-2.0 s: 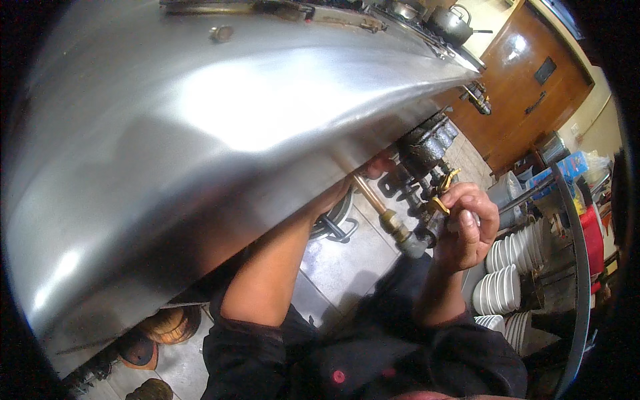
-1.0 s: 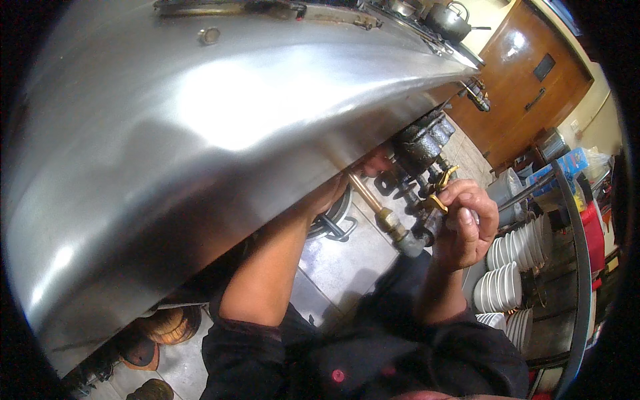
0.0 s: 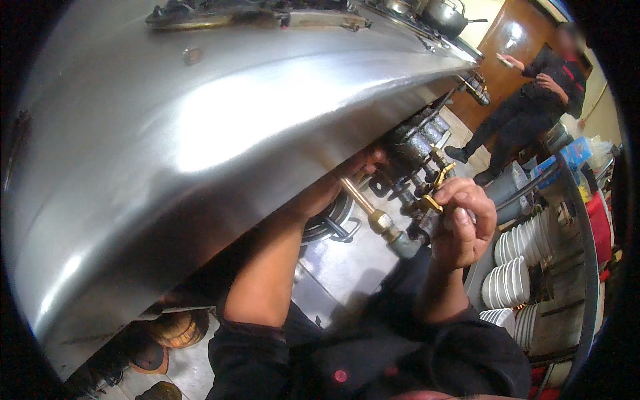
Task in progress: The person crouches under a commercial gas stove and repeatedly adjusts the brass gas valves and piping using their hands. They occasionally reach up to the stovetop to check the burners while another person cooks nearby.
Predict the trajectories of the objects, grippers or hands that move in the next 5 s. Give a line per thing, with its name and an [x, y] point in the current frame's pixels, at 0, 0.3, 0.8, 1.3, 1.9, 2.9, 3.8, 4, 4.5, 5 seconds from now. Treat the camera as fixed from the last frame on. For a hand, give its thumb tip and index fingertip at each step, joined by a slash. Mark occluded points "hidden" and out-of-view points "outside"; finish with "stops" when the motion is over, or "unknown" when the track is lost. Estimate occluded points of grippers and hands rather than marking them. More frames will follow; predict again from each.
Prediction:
crumpled white paper tissue: [470, 215] [471, 216] [470, 217] [469, 218] [475, 214] hidden [477, 219] [478, 209] [411, 211] [400, 207]
left hand: [359, 158]/[371, 146] [385, 178]/[384, 160] [380, 175]/[376, 159] [373, 164]/[373, 148] [385, 165]/[382, 148] [381, 165]/[380, 152] [317, 155]/[308, 139] [338, 168]/[337, 160] [389, 196]/[390, 185] [394, 202]/[394, 203]

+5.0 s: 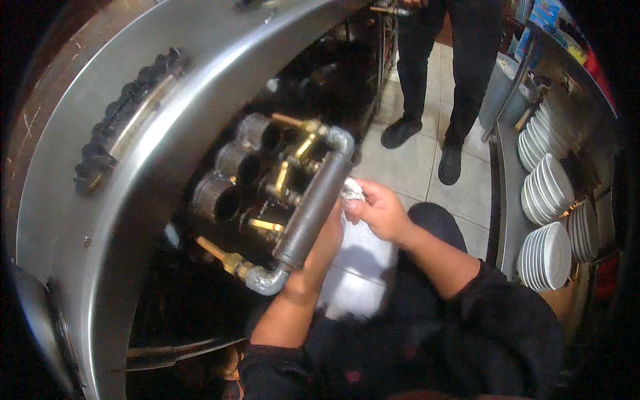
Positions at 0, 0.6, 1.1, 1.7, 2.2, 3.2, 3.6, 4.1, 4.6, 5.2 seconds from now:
crumpled white paper tissue: [351, 190] [395, 17] [357, 174] [375, 172] [371, 173] [370, 175] [372, 175] [369, 174] [369, 172] [350, 184]
left hand: [340, 190]/[343, 189] [259, 196]/[260, 183] [242, 186]/[236, 172] [255, 169]/[256, 155] [236, 174]/[248, 169] [205, 191]/[229, 170] [209, 189]/[232, 170] [212, 188]/[233, 170] [214, 184]/[232, 169] [220, 225]/[234, 209]
right hand: [350, 203]/[340, 183] [398, 22]/[392, 6] [352, 170]/[329, 136] [365, 178]/[349, 146] [360, 178]/[346, 145] [362, 180]/[346, 148] [362, 179]/[348, 148] [361, 180]/[346, 148] [359, 179]/[345, 148] [333, 189]/[319, 167]

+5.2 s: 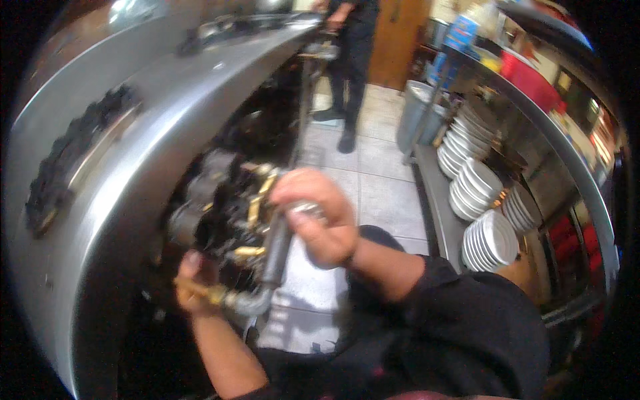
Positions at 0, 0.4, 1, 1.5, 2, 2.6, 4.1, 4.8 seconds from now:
crumpled white paper tissue: [308, 210] [305, 217] [289, 218] [295, 218] [305, 217] [311, 213] hidden [324, 197]
left hand: [179, 271]/[192, 253] [175, 254]/[187, 229] [152, 260]/[172, 241] [168, 256]/[184, 233] [177, 253]/[185, 230] [191, 257]/[197, 234] [203, 237]/[193, 208] [152, 248]/[176, 228]
right hand: [293, 217]/[281, 197] [295, 219]/[285, 201] [280, 221]/[272, 201] [287, 219]/[278, 200] [294, 218]/[285, 201] [296, 218]/[286, 201] unknown

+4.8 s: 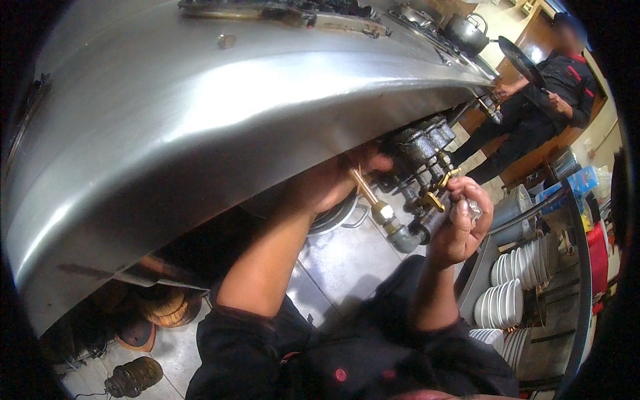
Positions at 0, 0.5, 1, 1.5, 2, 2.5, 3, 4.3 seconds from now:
crumpled white paper tissue: [472, 209] [487, 210] [412, 214] [410, 215] [416, 219] [422, 219] [389, 227] [450, 216]
left hand: [326, 128]/[366, 135] [341, 135]/[349, 131] [389, 195]/[389, 190] [397, 208]/[396, 206] [369, 197]/[366, 193] [369, 196]/[367, 189] [374, 233]/[372, 229] [331, 166]/[326, 158]
right hand: [460, 206]/[466, 188] [481, 205]/[493, 187] [403, 227]/[409, 196] [409, 213]/[400, 205] [411, 213]/[406, 206] [413, 214]/[409, 216] [383, 227]/[378, 227] [446, 215]/[441, 213]

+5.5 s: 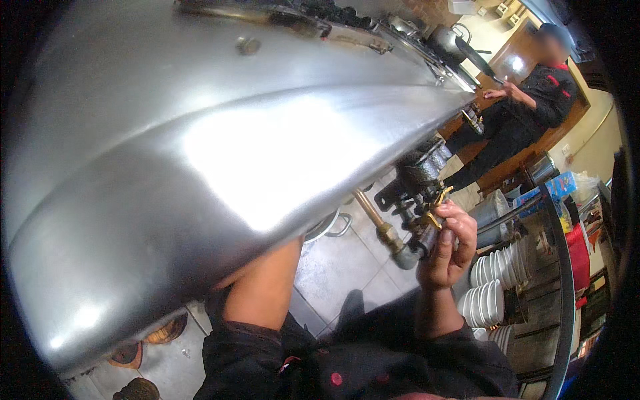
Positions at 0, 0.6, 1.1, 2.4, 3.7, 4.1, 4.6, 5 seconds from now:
left hand: [324, 145]/[342, 140] [351, 159]/[350, 153] [322, 148]/[325, 144] [332, 153]/[335, 145] [316, 175]/[327, 162] [321, 189]/[326, 171] [322, 186]/[330, 179] [326, 178]/[329, 167]
right hand: [447, 231]/[447, 219] [443, 231]/[447, 219] [436, 232]/[443, 222] [436, 234]/[443, 221] [430, 231]/[439, 222] [429, 232]/[438, 223] [428, 236]/[437, 227] [422, 229]/[433, 221]

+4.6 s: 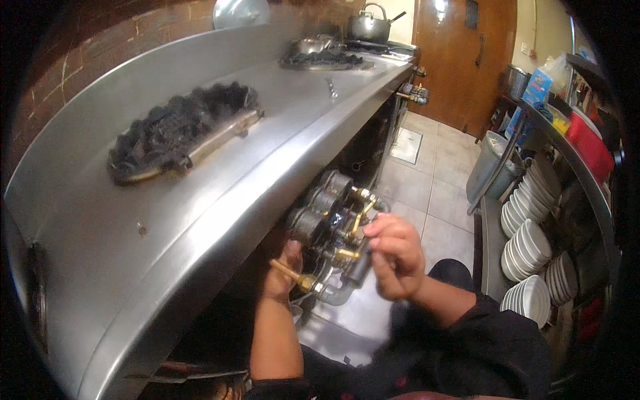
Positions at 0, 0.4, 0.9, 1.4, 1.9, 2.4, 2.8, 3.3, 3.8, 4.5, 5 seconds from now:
crumpled white paper tissue: hidden hidden hidden hidden [394, 225] [391, 235] [406, 244] [408, 249] [413, 215] [404, 226] [396, 235]
left hand: [282, 246]/[290, 235] [280, 240]/[284, 226] [258, 255]/[269, 236] [245, 228]/[253, 215] [348, 245]/[347, 228] [310, 245]/[308, 231] [277, 214]/[269, 205] [277, 200]/[270, 192] [230, 325]/[231, 325] [259, 324]/[255, 323] [359, 315]/[355, 317]
right hand: [374, 254]/[372, 245] [365, 250]/[366, 242] [372, 250]/[373, 243] [378, 247]/[376, 238] [395, 215]/[386, 218] [380, 242]/[378, 238] [388, 235]/[381, 228] [390, 238]/[386, 230] [391, 211]/[396, 200] [337, 260]/[332, 251] [408, 246]/[393, 227]

